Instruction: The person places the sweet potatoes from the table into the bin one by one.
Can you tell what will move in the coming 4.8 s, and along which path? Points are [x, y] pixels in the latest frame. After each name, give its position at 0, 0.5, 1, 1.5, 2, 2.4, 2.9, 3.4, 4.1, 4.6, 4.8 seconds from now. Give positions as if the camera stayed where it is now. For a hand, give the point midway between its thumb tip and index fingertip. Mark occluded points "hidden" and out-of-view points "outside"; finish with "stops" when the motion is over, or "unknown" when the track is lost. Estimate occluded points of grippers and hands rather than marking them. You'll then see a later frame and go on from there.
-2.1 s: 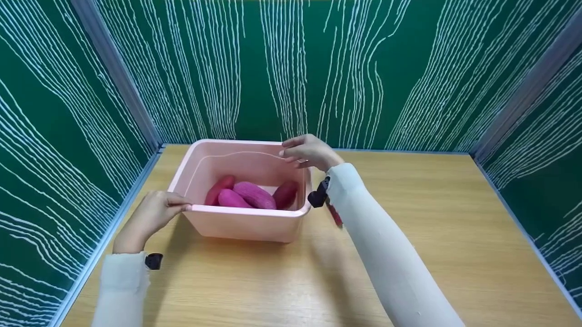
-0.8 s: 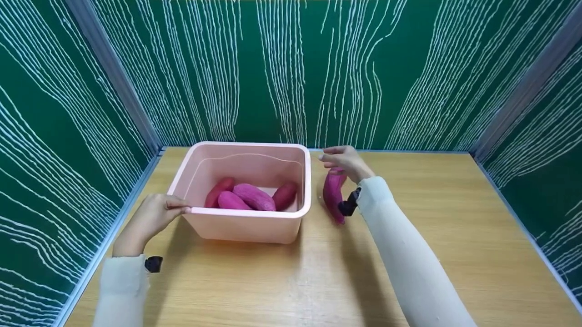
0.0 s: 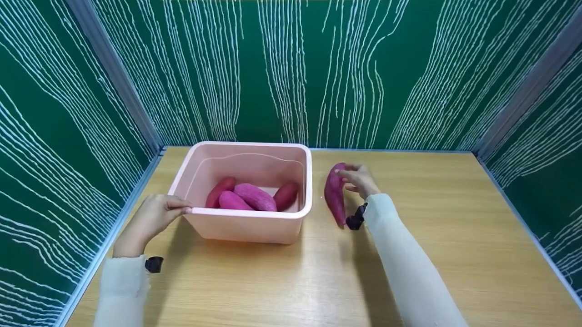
long curved purple sweet potato: [334, 194] [334, 194] [334, 194] [334, 194] [334, 194] [335, 194] [337, 194] [338, 191] [336, 187] [336, 183] [335, 182]
right hand: [353, 167] [353, 179] [352, 186] [351, 189] [350, 190] [351, 189] [354, 189] [356, 187] [354, 182] stops

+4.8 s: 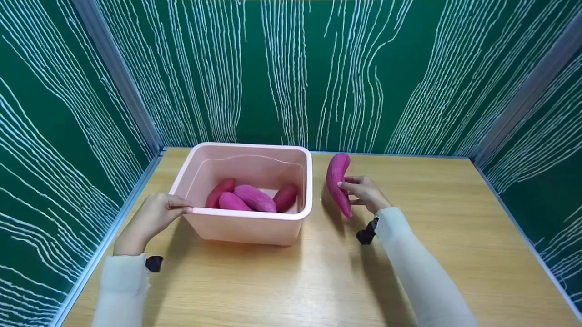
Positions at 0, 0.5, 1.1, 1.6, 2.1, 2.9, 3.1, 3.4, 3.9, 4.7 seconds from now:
long curved purple sweet potato: [336, 183] [334, 180] [332, 176] [330, 170] [325, 164] [315, 157] [311, 156] [305, 155] [298, 155] [282, 157]
right hand: [352, 180] [350, 177] [349, 173] [346, 168] [340, 161] [331, 155] [327, 154] [320, 153] [313, 154] [297, 153]

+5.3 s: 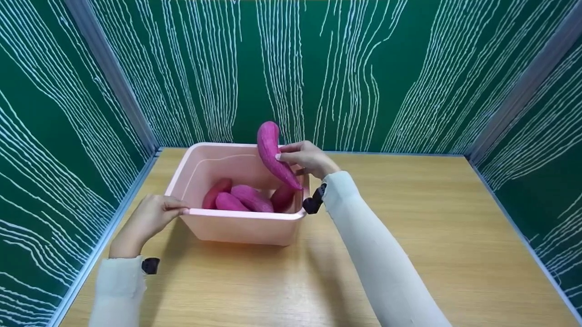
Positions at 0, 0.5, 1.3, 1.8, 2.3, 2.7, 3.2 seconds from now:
long curved purple sweet potato: [271, 157] [268, 159] [263, 161] [259, 166] [256, 170] [250, 190] [250, 190]
right hand: [286, 154] [283, 155] [279, 157] [276, 164] [273, 168] [276, 164] [278, 163]

